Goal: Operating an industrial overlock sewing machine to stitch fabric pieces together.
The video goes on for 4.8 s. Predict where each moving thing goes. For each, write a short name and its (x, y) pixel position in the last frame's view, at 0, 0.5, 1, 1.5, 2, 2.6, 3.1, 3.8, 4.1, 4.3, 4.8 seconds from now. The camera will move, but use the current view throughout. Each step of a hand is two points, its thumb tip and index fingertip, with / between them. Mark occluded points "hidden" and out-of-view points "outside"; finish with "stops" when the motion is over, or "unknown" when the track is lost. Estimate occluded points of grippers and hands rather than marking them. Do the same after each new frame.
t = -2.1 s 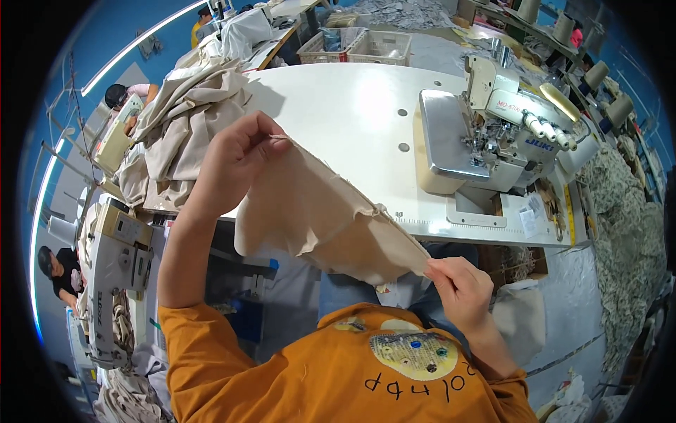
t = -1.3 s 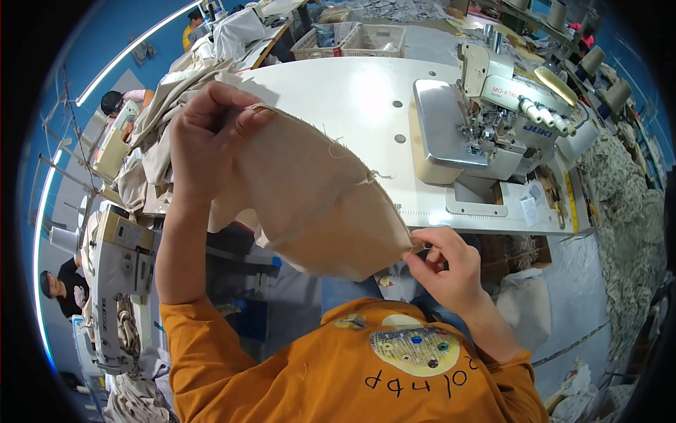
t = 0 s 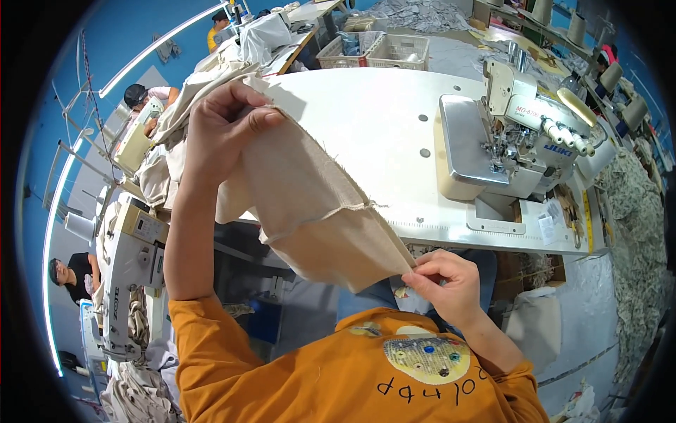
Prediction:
beige fabric piece: (312, 211) (314, 212) (315, 211) (346, 203) (419, 230) (438, 226) (434, 226) (436, 218) (436, 218) (437, 213) (439, 189)
left hand: (276, 114)/(262, 106) (271, 116)/(270, 106) (274, 111)/(269, 101) (340, 100)/(332, 91) (468, 173)/(467, 166) (471, 173)/(478, 167) (471, 190)/(486, 171) (480, 186)/(484, 169) (477, 185)/(485, 171) (476, 176)/(481, 166) (465, 132)/(471, 130)
right hand: (408, 276)/(411, 275) (415, 271)/(418, 271) (412, 268)/(416, 258) (425, 276)/(426, 272) (454, 304)/(457, 303) (459, 300)/(461, 300) (458, 302)/(460, 301) (465, 296)/(467, 296) (464, 300)/(467, 299) (466, 299)/(468, 298) (482, 261)/(481, 260)

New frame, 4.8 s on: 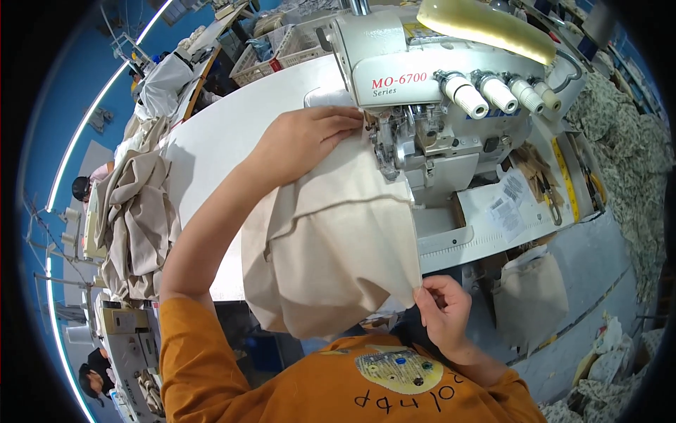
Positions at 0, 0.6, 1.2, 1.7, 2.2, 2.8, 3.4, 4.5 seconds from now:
beige fabric piece: (327, 227) (315, 192) (315, 184) (313, 181) (299, 205) (294, 201) (292, 203) (289, 214)
thread snips: (550, 204) (550, 204) (550, 204) (550, 204) (557, 191) (563, 178) (387, 176) (528, 194)
left hand: (345, 134)/(355, 126) (308, 81)/(309, 75) (369, 236)/(387, 219) (357, 240)/(385, 217) (340, 153)/(354, 140) (316, 167)/(323, 150) (321, 175)/(329, 155) (239, 202)/(237, 189)
right hand: (416, 292)/(416, 288) (406, 211)/(412, 205) (418, 228)/(421, 215) (407, 220)/(402, 206) (520, 181)/(524, 174) (558, 193)/(559, 190) (395, 187)/(399, 161) (523, 198)/(535, 188)

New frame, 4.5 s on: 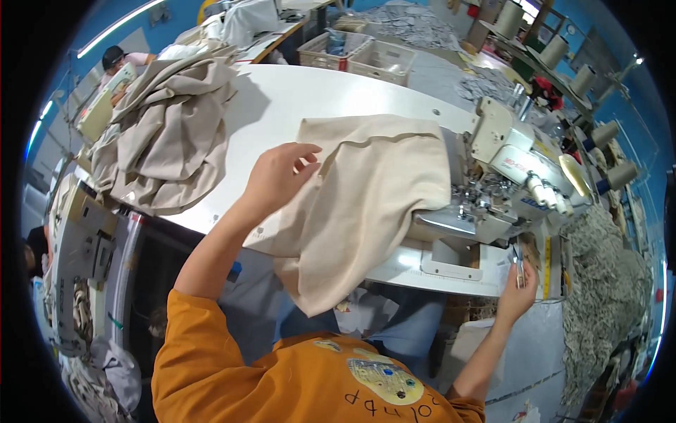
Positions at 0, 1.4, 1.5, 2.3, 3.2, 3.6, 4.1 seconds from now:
beige fabric piece: (354, 201) (352, 268) (349, 268) (377, 285) (370, 300) stops
thread snips: (519, 264) (508, 282) stops
left hand: (314, 168)/(316, 156) (311, 207)/(314, 189) (315, 208)/(319, 193) (363, 301)/(377, 262) (358, 284)/(365, 265) (348, 260)/(360, 254) (356, 303)/(363, 258)
right hand: (514, 266)/(524, 263) (409, 256)/(412, 227) (397, 269)/(406, 237) (413, 280)/(413, 249) (397, 299)/(384, 266) (382, 312)/(370, 279) (379, 300)/(371, 269)

